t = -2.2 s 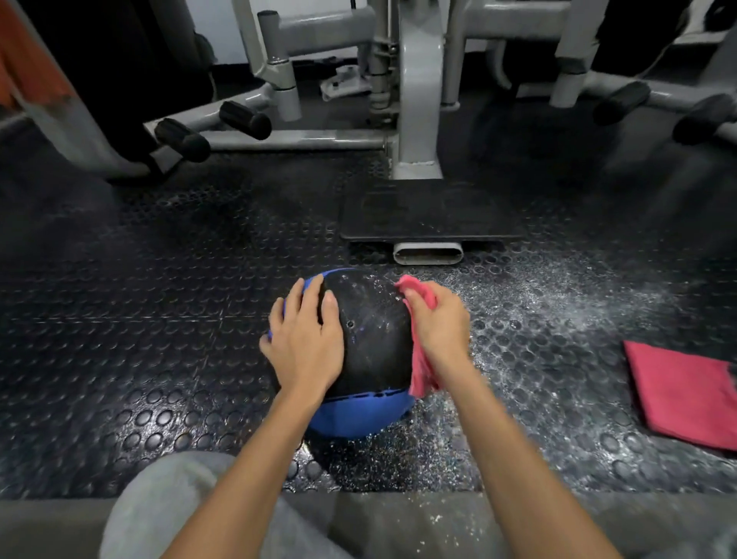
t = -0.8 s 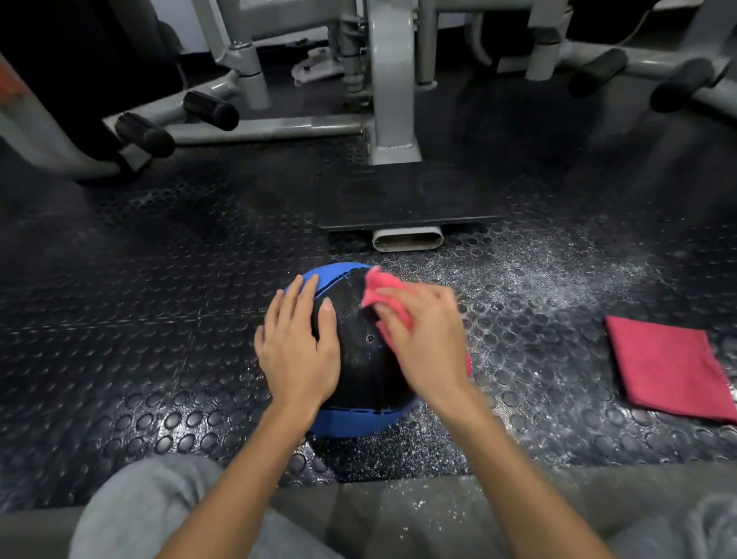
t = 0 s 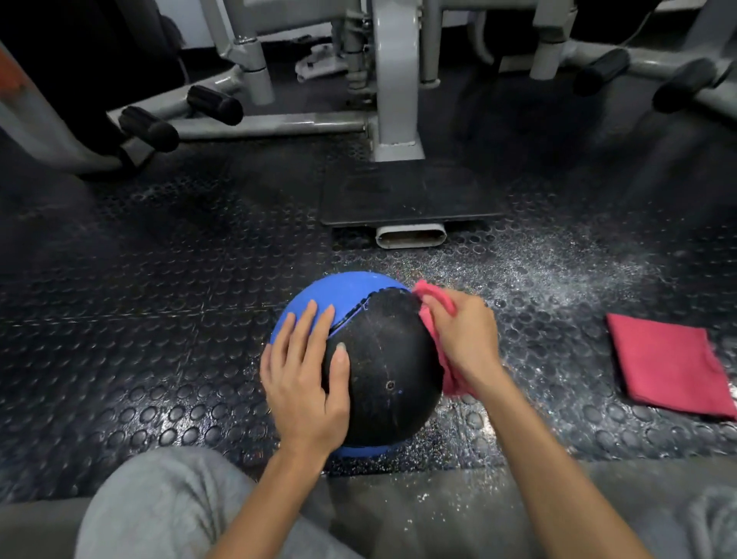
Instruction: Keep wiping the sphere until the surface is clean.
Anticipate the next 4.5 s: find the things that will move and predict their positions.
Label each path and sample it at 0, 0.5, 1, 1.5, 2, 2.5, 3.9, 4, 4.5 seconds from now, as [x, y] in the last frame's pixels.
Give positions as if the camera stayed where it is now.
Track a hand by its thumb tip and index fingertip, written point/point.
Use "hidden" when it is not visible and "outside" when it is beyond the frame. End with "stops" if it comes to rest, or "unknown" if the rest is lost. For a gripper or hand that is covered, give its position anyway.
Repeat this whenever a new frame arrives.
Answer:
blue and black medicine ball: [357, 363] [353, 358] [363, 347] [383, 374] [384, 362] [372, 353] [304, 320] [309, 319] [310, 318]
crumpled pink towel: [440, 334] [388, 319] [369, 341] [517, 316] [450, 313] [443, 318] [326, 322] [334, 315] [329, 332]
left hand: [335, 344]/[325, 306] [309, 313]/[317, 291] [307, 287]/[313, 268] [343, 322]/[357, 295] [369, 288]/[359, 267] [351, 274]/[355, 258] [276, 240]/[278, 238] [277, 241]/[290, 245] [274, 246]/[289, 259]
right hand: [423, 288]/[413, 284] [350, 307]/[341, 308] [329, 350]/[327, 341] [505, 258]/[503, 252] [443, 286]/[427, 286] [439, 284]/[425, 288] [307, 342]/[306, 324] [322, 325]/[319, 315] [313, 344]/[308, 327]

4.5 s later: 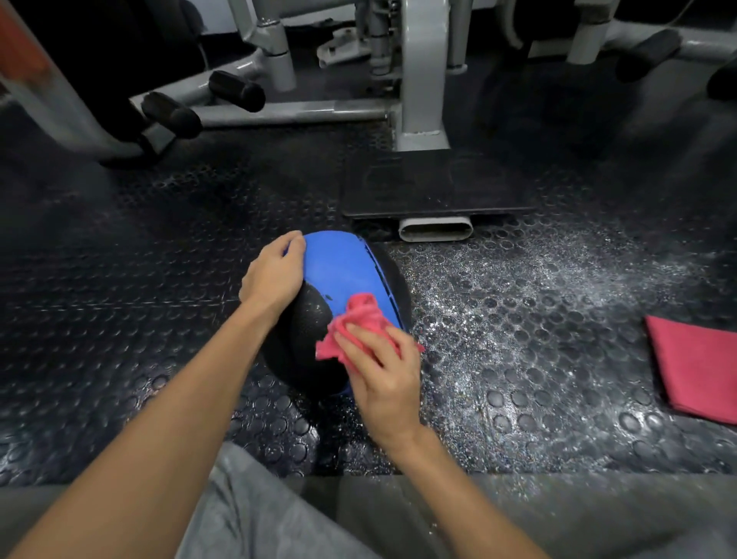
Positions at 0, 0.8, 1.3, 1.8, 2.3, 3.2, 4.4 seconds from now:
blue and black medicine ball: [335, 313] [330, 316] [337, 339] [325, 350] [307, 338] [326, 339] [300, 340]
crumpled pink towel: [357, 330] [368, 290] [458, 361] [375, 337] [324, 312] [393, 303] [358, 334]
left hand: [299, 238]/[314, 251] [302, 235]/[295, 230] [304, 277]/[307, 256] [314, 274]/[303, 259] [280, 259]/[276, 248] [313, 270]/[305, 250] [249, 283]/[260, 267]
right hand: [340, 341]/[335, 323] [351, 289]/[348, 273] [464, 312]/[451, 316] [361, 322]/[354, 304] [300, 331]/[293, 306] [388, 258]/[385, 254] [362, 306]/[356, 293]

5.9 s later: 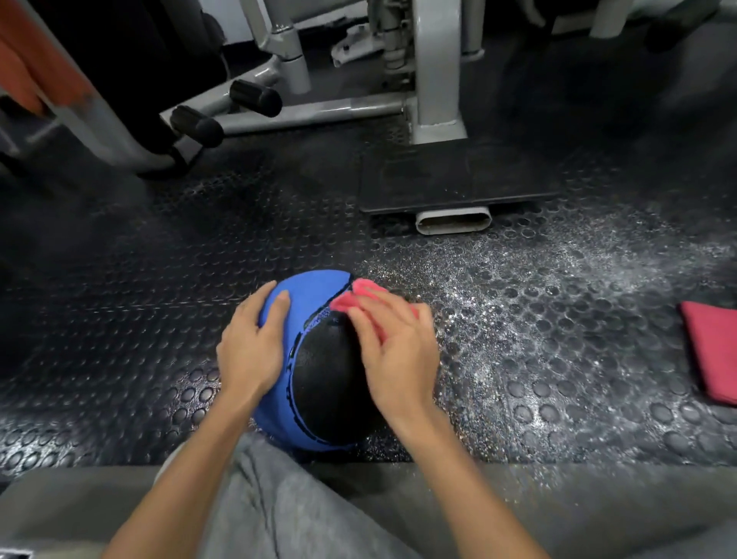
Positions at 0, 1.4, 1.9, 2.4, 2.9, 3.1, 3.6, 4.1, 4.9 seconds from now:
blue and black medicine ball: [325, 361] [421, 388] [444, 406] [390, 378] [379, 371] [377, 363] [389, 348] [400, 331] [394, 320]
crumpled pink towel: [370, 305] [436, 304] [549, 346] [429, 296] [357, 266] [442, 287] [422, 262] [506, 287] [443, 288]
left hand: [278, 291]/[273, 277] [381, 295]/[387, 275] [437, 328]/[446, 291] [347, 312]/[347, 289] [325, 290]/[336, 280] [319, 288]/[337, 271] [371, 271]/[363, 254] [388, 236]/[385, 231] [369, 229]/[371, 227]
right hand: [357, 301]/[341, 296] [426, 295]/[421, 288] [541, 292]/[536, 281] [421, 307]/[414, 276] [346, 269]/[342, 260] [415, 257]/[414, 261] [424, 251]/[426, 238] [519, 258]/[521, 238] [435, 307]/[425, 287]

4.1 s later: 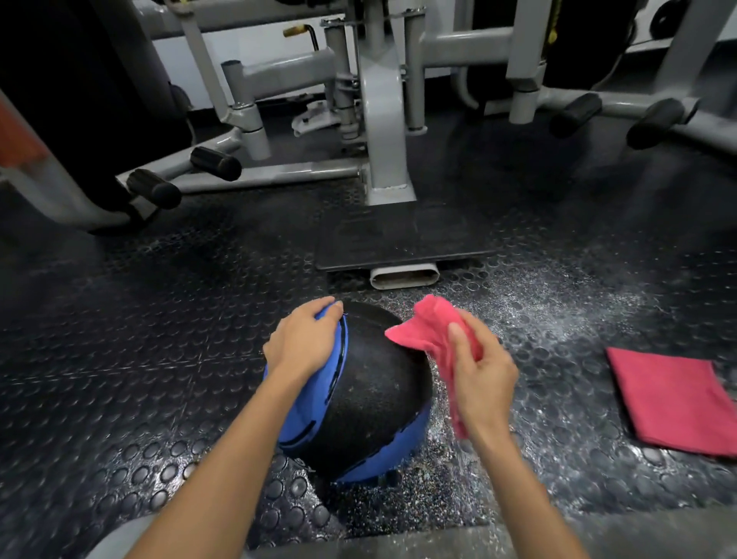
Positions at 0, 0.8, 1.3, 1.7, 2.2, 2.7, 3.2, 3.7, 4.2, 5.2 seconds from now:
blue and black medicine ball: [349, 392] [344, 380] [345, 358] [348, 347] [347, 346] [319, 331] [304, 332] [320, 352] [405, 426] [426, 400]
crumpled pink towel: [442, 346] [385, 348] [369, 311] [356, 358] [382, 387] [430, 421] [448, 426] [437, 394] [493, 415] [524, 416]
left hand: [334, 298]/[334, 292] [318, 291]/[321, 288] [319, 301]/[316, 285] [299, 287]/[295, 280] [302, 280]/[312, 280] [249, 312]/[245, 321] [256, 267]/[242, 268] [350, 345]/[315, 309] [325, 367]/[337, 361] [359, 325]/[364, 325]
right hand: [450, 320]/[454, 299] [378, 368]/[368, 348] [360, 290]/[356, 279] [352, 350]/[342, 339] [377, 383]/[372, 372] [428, 384]/[426, 366] [443, 381]/[438, 361] [439, 347]/[432, 329] [464, 363]/[459, 346] [521, 385]/[512, 368]

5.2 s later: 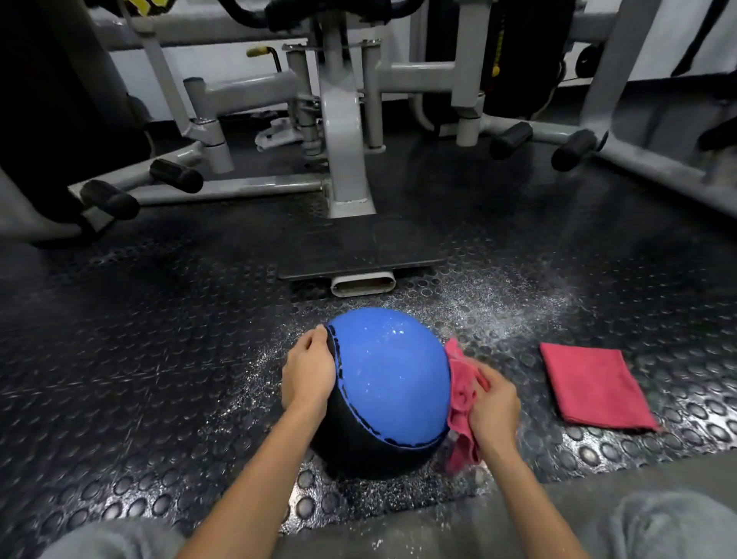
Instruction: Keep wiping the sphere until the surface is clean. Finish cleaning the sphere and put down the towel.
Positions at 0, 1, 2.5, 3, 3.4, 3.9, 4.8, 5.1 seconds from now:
blue and black medicine ball: [378, 392] [380, 376] [378, 379] [382, 387] [377, 384] [377, 387] [376, 401] [380, 399]
crumpled pink towel: [463, 401] [457, 371] [376, 321] [385, 317] [417, 317] [461, 340] [416, 359] [445, 352]
left hand: [315, 326]/[321, 327] [335, 314]/[326, 307] [328, 318]/[329, 308] [329, 314]/[333, 300] [335, 310]/[342, 297] [335, 314]/[340, 300] [339, 339]/[341, 316] [337, 340]/[320, 324]
right hand: [461, 375]/[453, 359] [456, 330]/[454, 327] [378, 317]/[366, 310] [369, 323]/[366, 311] [396, 300]/[398, 299] [437, 310]/[439, 309] [385, 334]/[388, 332] [420, 309]/[420, 306]

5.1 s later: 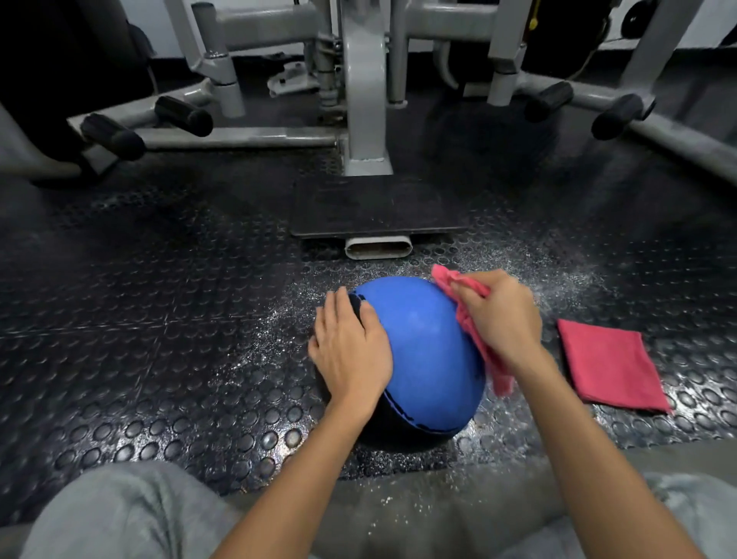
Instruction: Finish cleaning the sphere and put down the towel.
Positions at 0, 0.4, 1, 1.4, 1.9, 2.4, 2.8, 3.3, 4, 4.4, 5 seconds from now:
blue and black medicine ball: [401, 363] [401, 366] [393, 363] [328, 343] [302, 327] [413, 331] [479, 335] [442, 346] [410, 421] [416, 420] [417, 415]
crumpled pink towel: [473, 320] [431, 290] [482, 297] [514, 317] [450, 344] [530, 335] [565, 348] [490, 294] [504, 351] [485, 346] [561, 361]
left hand: [361, 301]/[341, 283] [359, 315]/[340, 291] [342, 303]/[338, 286] [280, 278]/[282, 265] [251, 261]/[247, 263] [410, 256]/[406, 241] [523, 269]/[499, 252] [413, 303]/[384, 292] [375, 336]/[331, 320] [412, 340]/[370, 315] [408, 339]/[401, 293]
right hand: [451, 274]/[449, 271] [393, 264]/[399, 260] [449, 252]/[452, 252] [484, 268]/[481, 268] [430, 301]/[423, 297] [516, 284]/[516, 284] [555, 306]/[552, 291] [479, 294]/[475, 278] [507, 323]/[509, 300] [457, 312]/[451, 303] [550, 304]/[557, 297]

